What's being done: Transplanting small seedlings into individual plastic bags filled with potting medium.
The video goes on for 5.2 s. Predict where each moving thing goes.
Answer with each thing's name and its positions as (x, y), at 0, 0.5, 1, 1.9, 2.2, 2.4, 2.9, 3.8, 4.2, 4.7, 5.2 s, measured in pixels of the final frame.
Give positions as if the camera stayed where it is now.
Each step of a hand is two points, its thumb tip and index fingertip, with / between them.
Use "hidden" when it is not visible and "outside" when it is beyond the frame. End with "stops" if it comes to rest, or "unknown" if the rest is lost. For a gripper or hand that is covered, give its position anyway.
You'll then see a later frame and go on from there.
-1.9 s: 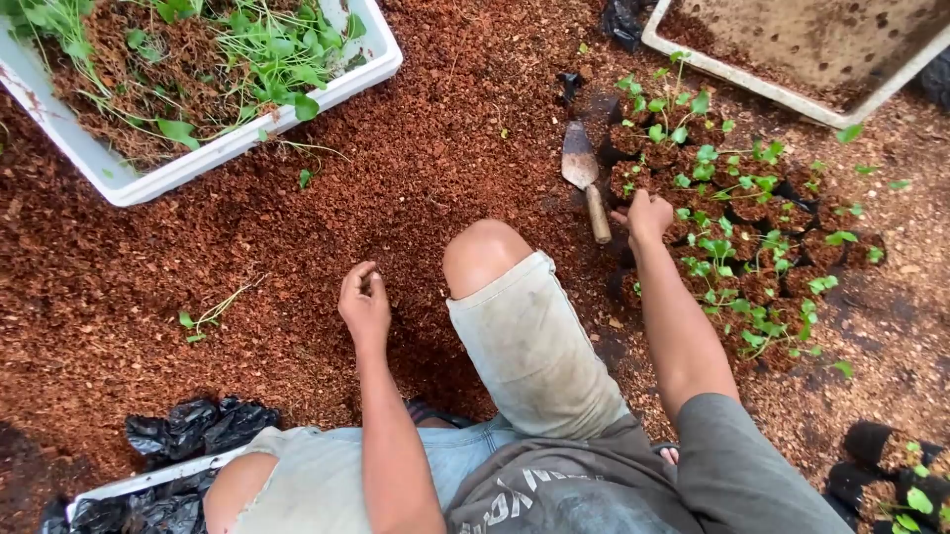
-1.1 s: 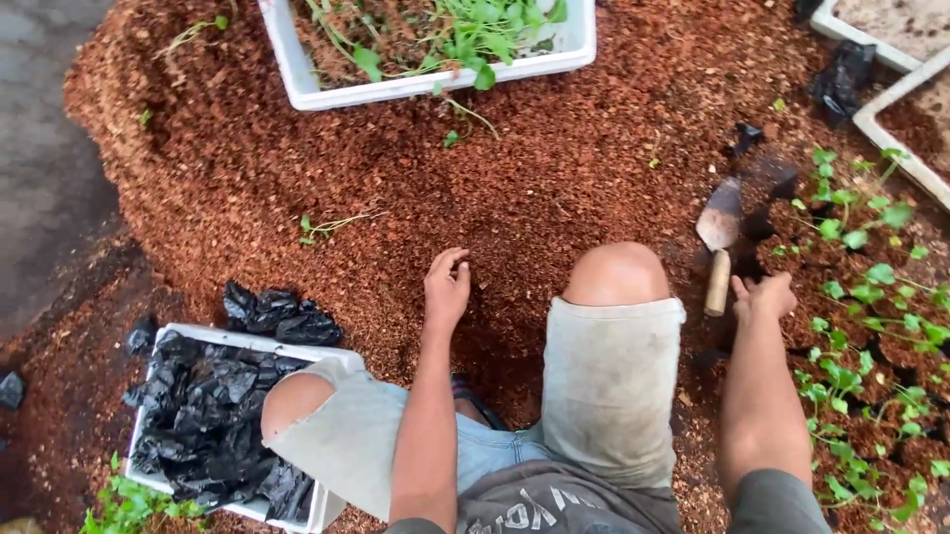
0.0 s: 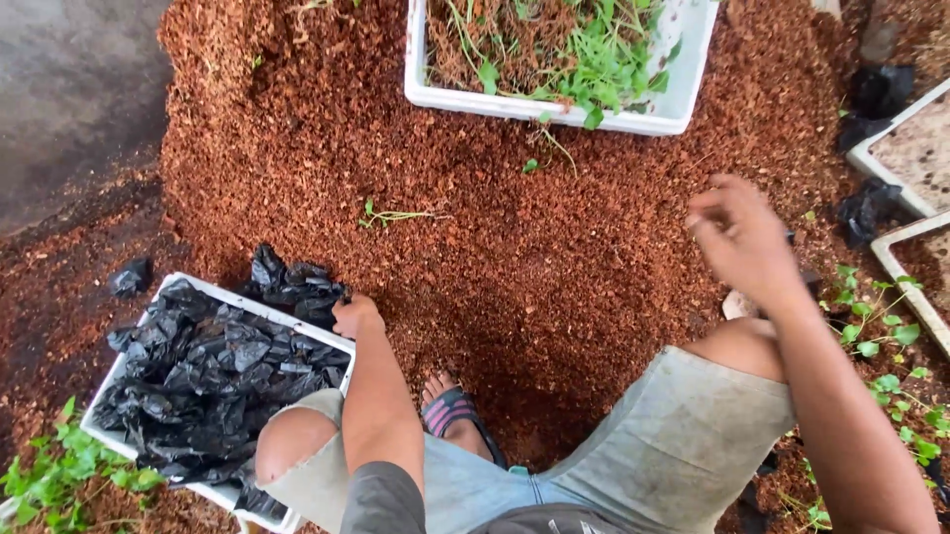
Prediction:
black plastic planting bag: (338, 297) (334, 294) (509, 266) (526, 269) (528, 269) (535, 274) (531, 259) (549, 249) (544, 256) stops
crumpled black plastic bag: (335, 297) (333, 291) (517, 258) (528, 263) (533, 264) (539, 271) (534, 253) (461, 225) stops
left hand: (352, 297)/(341, 302) (340, 286)/(326, 292) (508, 263)/(505, 248) (529, 266)/(527, 276) (530, 268)/(526, 278) (525, 267)/(522, 274) (522, 264)/(527, 265) (562, 265)/(530, 247) (528, 256)/(534, 266) (532, 255)/(516, 259) (520, 252)/(518, 259)
right hand: (701, 223)/(696, 213) (658, 288)/(652, 281) (563, 245)/(568, 228) (538, 278)/(542, 265) (542, 279)/(541, 266) (552, 274)/(551, 267) (560, 262)/(551, 262) (565, 247)/(564, 250) (566, 255)/(561, 259) (575, 256)/(569, 256) (574, 249)/(561, 237)

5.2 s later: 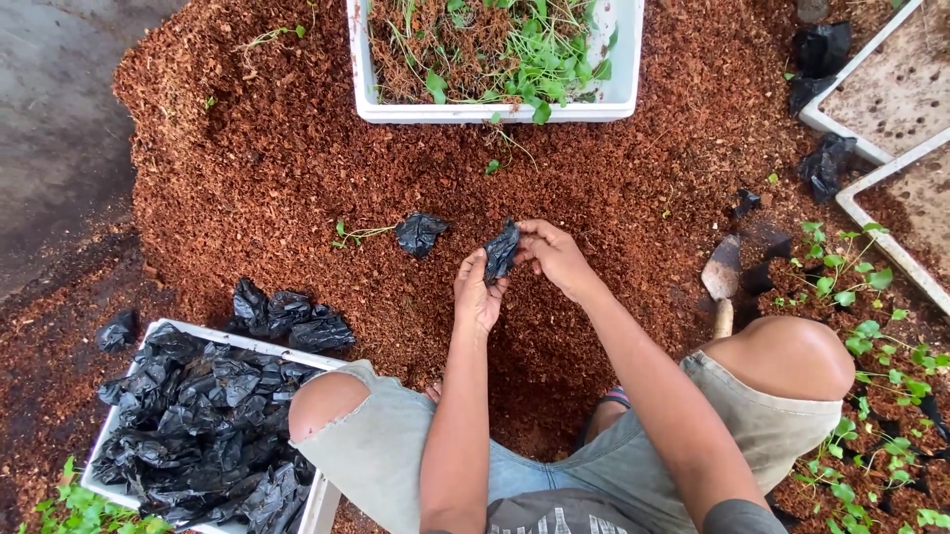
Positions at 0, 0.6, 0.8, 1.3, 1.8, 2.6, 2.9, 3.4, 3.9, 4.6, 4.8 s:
black plastic planting bag: (500, 251) (523, 253) (516, 253) (511, 259) (511, 259) (509, 256) (504, 257) (501, 267) stops
left hand: (481, 249)/(481, 256) (505, 256)/(492, 254) (521, 267)/(505, 267) (491, 266)/(490, 272) (501, 271)/(497, 272) (500, 274)/(495, 262) (494, 277)/(505, 271) (490, 274)/(483, 251) (494, 275)/(485, 254) (501, 278)/(496, 254) (504, 280)/(499, 261)
right hand: (532, 238)/(517, 228) (538, 248)/(536, 254) (528, 252)/(531, 261) (538, 252)/(534, 239) (531, 277)/(513, 263) (523, 277)/(510, 271) (516, 252)/(504, 248) (525, 261)/(519, 228) (557, 274)/(554, 259) (512, 252)/(510, 238) (499, 245)/(497, 239)

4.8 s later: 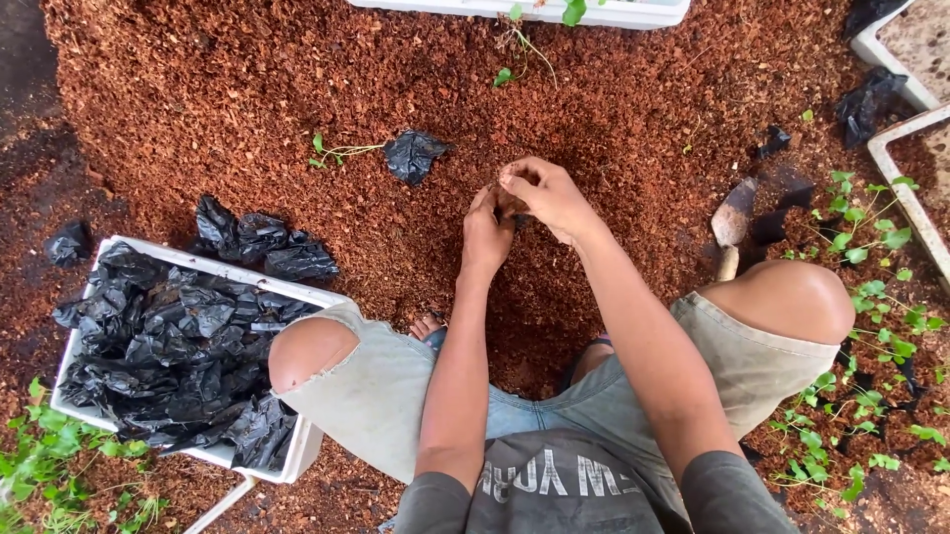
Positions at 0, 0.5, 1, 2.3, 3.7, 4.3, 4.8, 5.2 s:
crumpled black plastic bag: (413, 154) (413, 154) (413, 154) (413, 154) (413, 154) (413, 154) (409, 156) (293, 230)
left hand: (508, 218)/(503, 195) (507, 222)/(496, 189) (495, 215)/(496, 193) (492, 193)/(493, 190) (484, 193)/(488, 183) (485, 212)/(479, 179) (404, 170)/(403, 160) (310, 220)/(287, 201)
right hand: (510, 181)/(507, 172) (530, 232)/(522, 225) (532, 208)/(540, 203) (508, 243)/(505, 212) (506, 231)/(505, 208) (511, 236)/(502, 215) (514, 204)/(506, 195) (536, 190)/(526, 179)

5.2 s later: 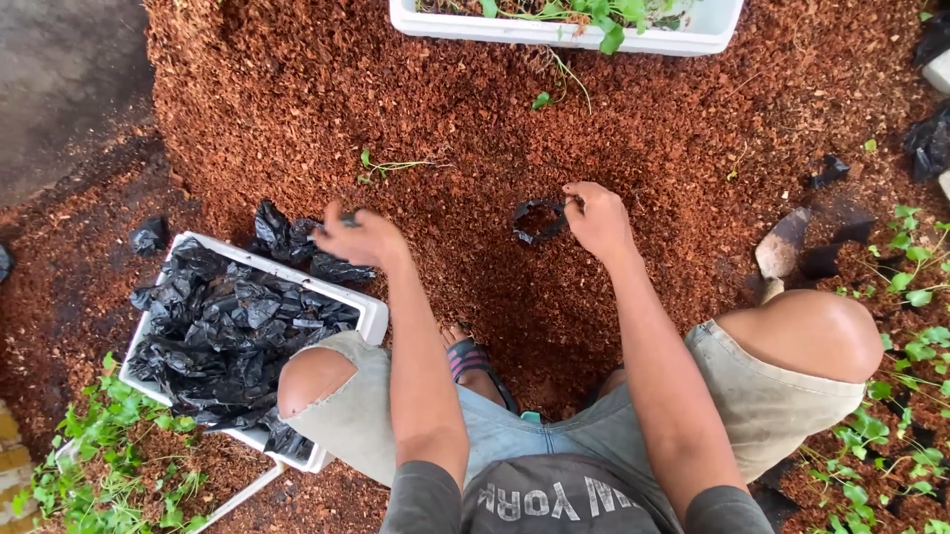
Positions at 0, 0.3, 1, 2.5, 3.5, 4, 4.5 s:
black plastic planting bag: (539, 221) (539, 221) (546, 211) (557, 203) (551, 204) (558, 215) (555, 211)
crumpled black plastic bag: (341, 224) (360, 228) stops
small green seedling with long stem: (387, 166) (393, 157) (434, 127) (551, 183) (552, 183) (555, 199) (551, 202)
left hand: (357, 217)/(339, 198) (401, 149)/(398, 173) (447, 129)/(448, 131) (546, 216)/(552, 209) (553, 213)/(548, 191) (545, 211)/(551, 198) (544, 208)/(544, 214)
right hand: (572, 203)/(563, 192) (593, 209)/(590, 197) (571, 222)/(561, 216) (554, 220)/(550, 206) (557, 216)/(555, 206) (578, 217)/(570, 209) (556, 235)/(551, 224)

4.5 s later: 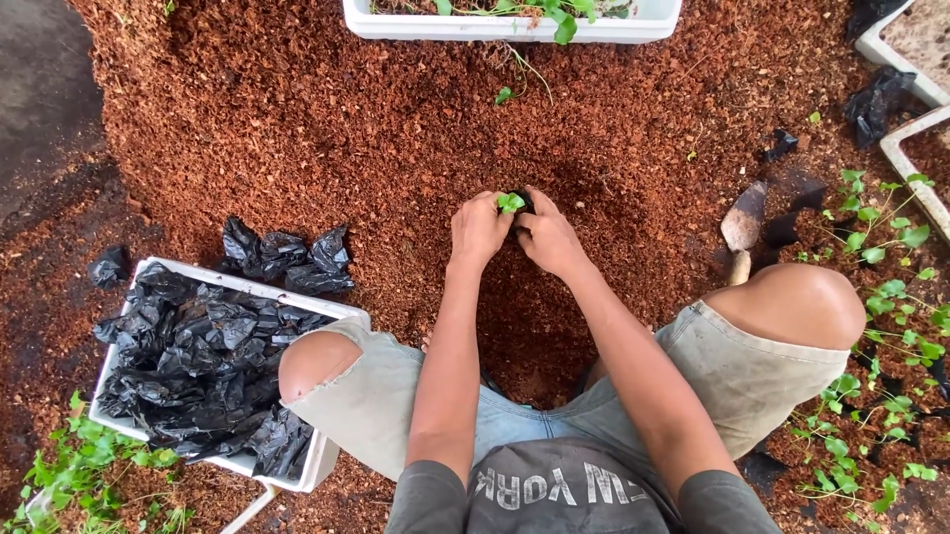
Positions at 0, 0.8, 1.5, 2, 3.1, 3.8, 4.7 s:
small green seedling with long stem: (511, 203) (517, 214) (520, 217) (512, 183) (511, 187) (498, 195) (499, 197)
left hand: (506, 210)/(507, 215) (509, 217)/(514, 220) (507, 217)/(516, 213) (513, 202)/(508, 195) (511, 205)/(505, 201) (503, 209)/(493, 212) (503, 211)/(493, 210)
right hand: (521, 235)/(515, 225) (562, 236)/(557, 223) (508, 175)/(498, 188) (550, 261)/(548, 245) (526, 206)/(515, 199) (517, 230)/(519, 220) (527, 259)/(533, 232)

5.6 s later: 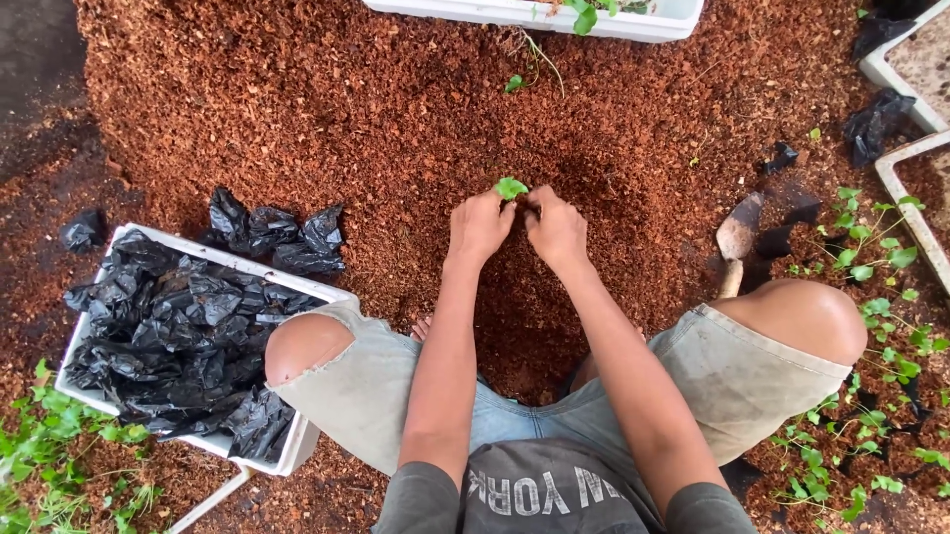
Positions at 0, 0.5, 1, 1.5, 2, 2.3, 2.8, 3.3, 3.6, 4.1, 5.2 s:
black plastic planting bag: (520, 212) (515, 208) (508, 208) (504, 211) (507, 205) (510, 205) (503, 199) (499, 200) (509, 201) (508, 205) (500, 205)
small green seedling with long stem: (509, 190) (536, 200) (513, 199) (510, 210) (513, 217) (520, 220) (520, 224) (511, 216) (505, 183) (497, 175) (497, 196)
left hand: (510, 208)/(502, 213) (493, 204)/(497, 188) (483, 201)/(485, 186) (491, 203)/(486, 196) (485, 196)/(480, 177) (497, 217)/(499, 195) (505, 206)/(507, 206) (496, 201)/(504, 200) (501, 199)/(495, 192) (497, 189)/(490, 185) (487, 206)/(485, 199)
right hand: (531, 218)/(531, 202) (544, 203)/(541, 184) (531, 211)/(525, 200) (527, 223)/(524, 215) (517, 250)/(522, 230) (519, 251)/(529, 232) (540, 198)/(533, 186) (525, 190)/(506, 167) (551, 181)/(543, 163) (540, 243)/(538, 235) (517, 207)/(517, 197)

